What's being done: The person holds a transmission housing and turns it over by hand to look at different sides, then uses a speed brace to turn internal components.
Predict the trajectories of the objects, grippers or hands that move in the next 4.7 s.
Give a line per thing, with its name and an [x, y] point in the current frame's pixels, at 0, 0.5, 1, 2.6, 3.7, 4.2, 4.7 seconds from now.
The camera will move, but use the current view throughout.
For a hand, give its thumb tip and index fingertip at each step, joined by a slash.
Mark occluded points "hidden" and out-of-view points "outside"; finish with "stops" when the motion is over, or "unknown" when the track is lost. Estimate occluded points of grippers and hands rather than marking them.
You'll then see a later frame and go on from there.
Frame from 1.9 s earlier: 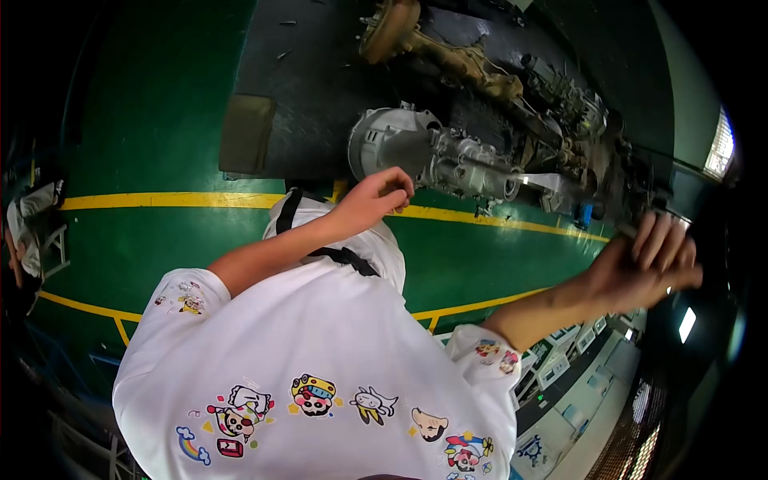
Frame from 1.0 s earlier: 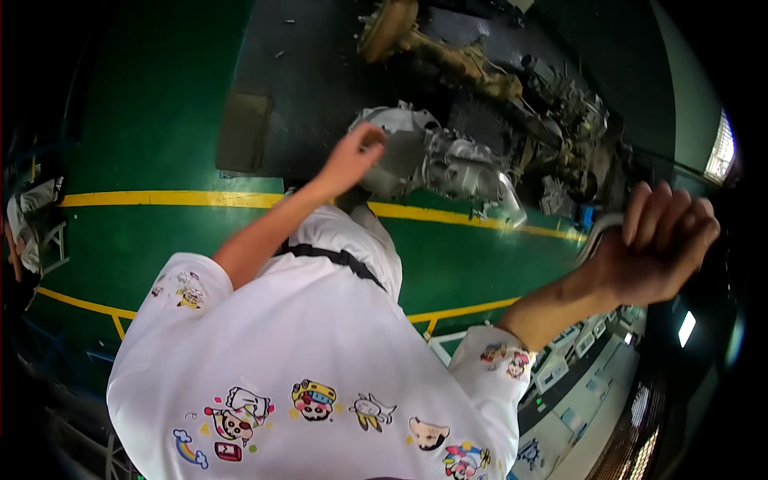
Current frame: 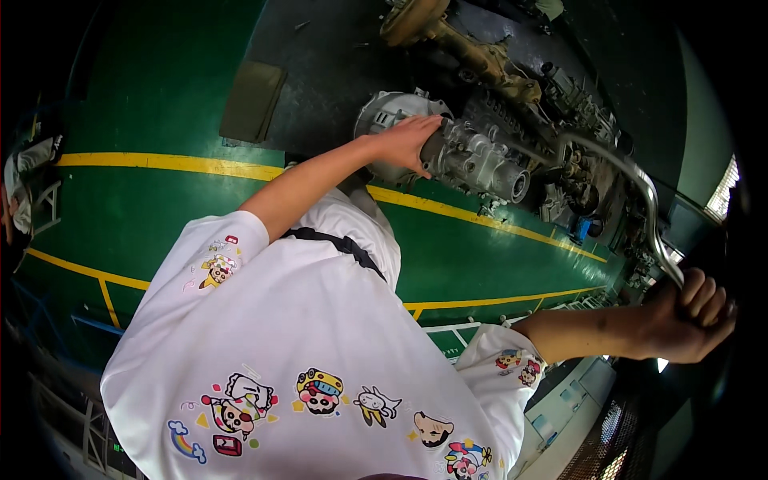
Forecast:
chrome speed brace: [604, 151] [588, 177] [580, 151] [528, 255] [548, 238] [550, 163] [546, 253]
left hand: [427, 175]/[440, 118] [427, 175]/[441, 119] [460, 129]/[490, 77] [403, 136]/[410, 119] [435, 181]/[444, 127] [436, 178]/[445, 124] unknown

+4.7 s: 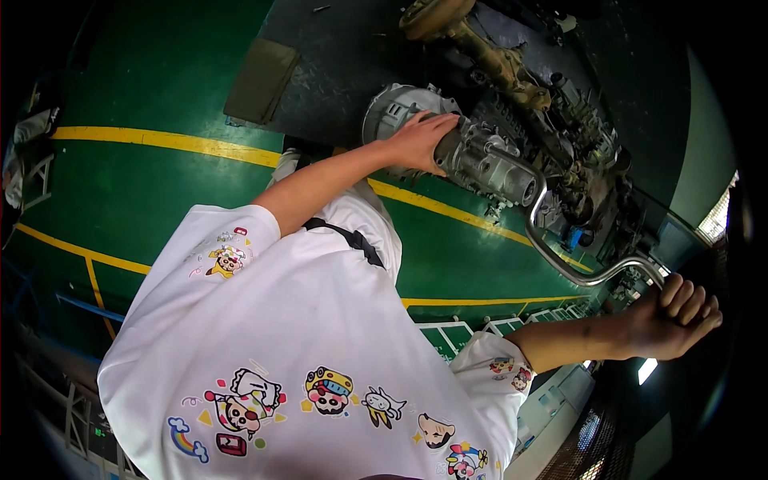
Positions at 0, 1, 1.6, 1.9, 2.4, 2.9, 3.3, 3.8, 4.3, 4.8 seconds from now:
chrome speed brace: [553, 258] [595, 220] [591, 118] [609, 147] [603, 132] [594, 142] [614, 163] [575, 276] [568, 288] [513, 290]
right hand: [715, 315]/[696, 323] [705, 254]/[698, 234] [712, 204]/[703, 181] [705, 218]/[696, 200] [706, 202]/[683, 227] [697, 252]/[674, 263] [691, 277]/[662, 279] [686, 281]/[657, 285] [694, 295]/[667, 300] [631, 389]/[609, 383]

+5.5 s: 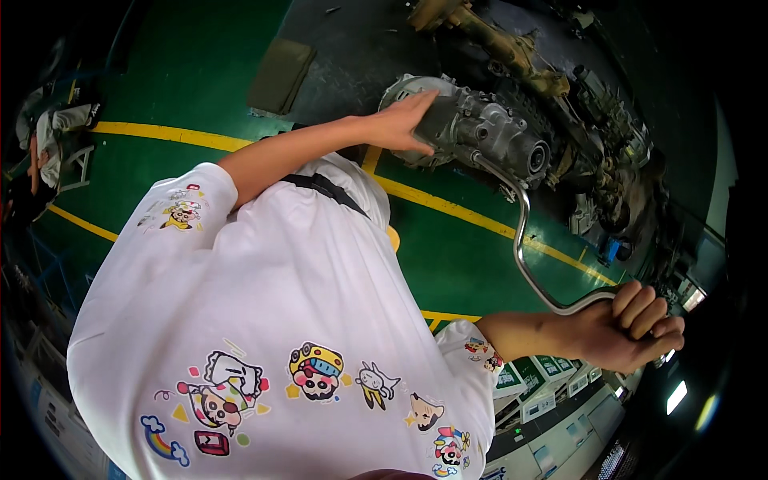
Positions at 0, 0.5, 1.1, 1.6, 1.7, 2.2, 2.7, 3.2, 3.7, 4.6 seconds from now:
chrome speed brace: [530, 278] [559, 256] [597, 171] [570, 227] [564, 234] [579, 193] [499, 177] [526, 289] [540, 277] [544, 275]
left hand: [428, 149]/[436, 91] [445, 149]/[454, 96] [446, 149]/[455, 96] [446, 149]/[457, 97] [445, 148]/[458, 96] [442, 146]/[451, 93] [447, 144]/[454, 90] [447, 146]/[457, 95] stops
right hand: [679, 344]/[653, 337] [724, 276]/[689, 261] [685, 351]/[659, 322] [695, 304]/[691, 284] [688, 323]/[693, 280] [712, 259]/[711, 228] [705, 241]/[682, 227] [697, 368]/[705, 356] [701, 343]/[708, 328] [702, 333]/[701, 323]

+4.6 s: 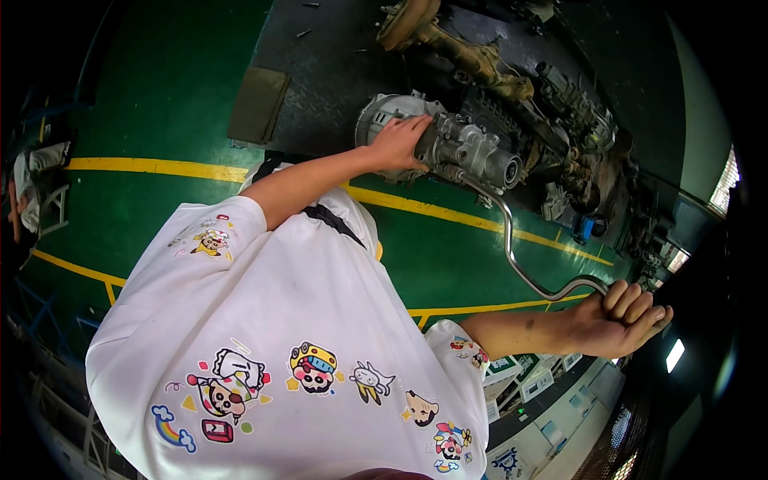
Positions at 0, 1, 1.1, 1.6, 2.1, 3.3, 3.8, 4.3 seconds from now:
chrome speed brace: [524, 277] [548, 250] [573, 207] [591, 183] [602, 227] [512, 298] [567, 184] [496, 268]
right hand: [663, 308]/[660, 301] [686, 203]/[660, 206] [678, 202]/[664, 202] [668, 266]/[663, 254] [677, 227]/[675, 210] [649, 252]/[663, 237] [653, 216]/[664, 208] [657, 231]/[671, 214]

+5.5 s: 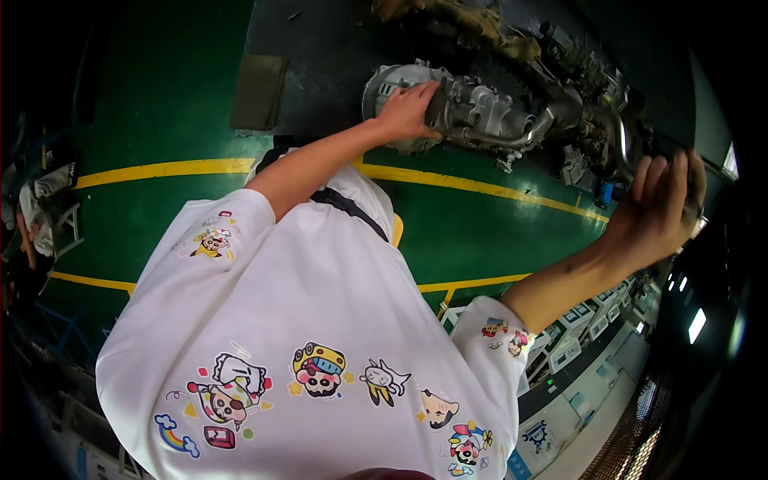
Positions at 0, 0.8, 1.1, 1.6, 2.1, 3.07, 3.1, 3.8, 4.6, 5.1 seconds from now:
chrome speed brace: [580, 110] [580, 169] [622, 208] [595, 235] [498, 195] [465, 219] [469, 217] [486, 275] [578, 199] [550, 257]
left hand: [438, 134]/[438, 83] [434, 139]/[437, 88] [439, 83]/[454, 71] [520, 204]/[530, 190] [544, 267]/[543, 246] [474, 298]/[478, 288] [471, 296]/[479, 287] [454, 144]/[455, 86] [437, 123]/[444, 73] [436, 117]/[440, 74]
right hand: [678, 159]/[682, 143] [675, 188]/[684, 185] [654, 187]/[661, 180] [678, 240]/[652, 220] [674, 241]/[651, 225] [619, 380]/[565, 369] [618, 396]/[566, 384] [628, 351]/[587, 350] [647, 320]/[620, 299] [654, 273]/[614, 266]

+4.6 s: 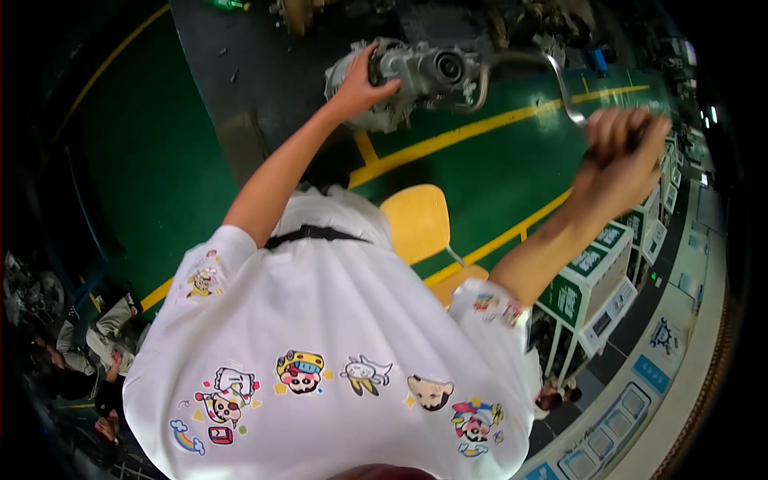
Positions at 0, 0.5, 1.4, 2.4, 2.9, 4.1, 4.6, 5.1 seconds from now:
chrome speed brace: [518, 56] [518, 115] [516, 86] [517, 147] [496, 68] [480, 209] [503, 152] [537, 177]
left hand: [398, 86]/[378, 44] [394, 82]/[375, 47] [408, 86]/[381, 46] [415, 84]/[389, 44] [405, 84]/[375, 47] [414, 151]/[416, 101] [500, 153]/[494, 135] [548, 180]/[541, 176]
right hand: [669, 127]/[628, 122] [626, 62]/[589, 87] [635, 84]/[613, 118] [618, 51]/[607, 32] [653, 93]/[632, 121] [651, 191]/[604, 174] [657, 146]/[618, 145] [650, 114]/[627, 127]

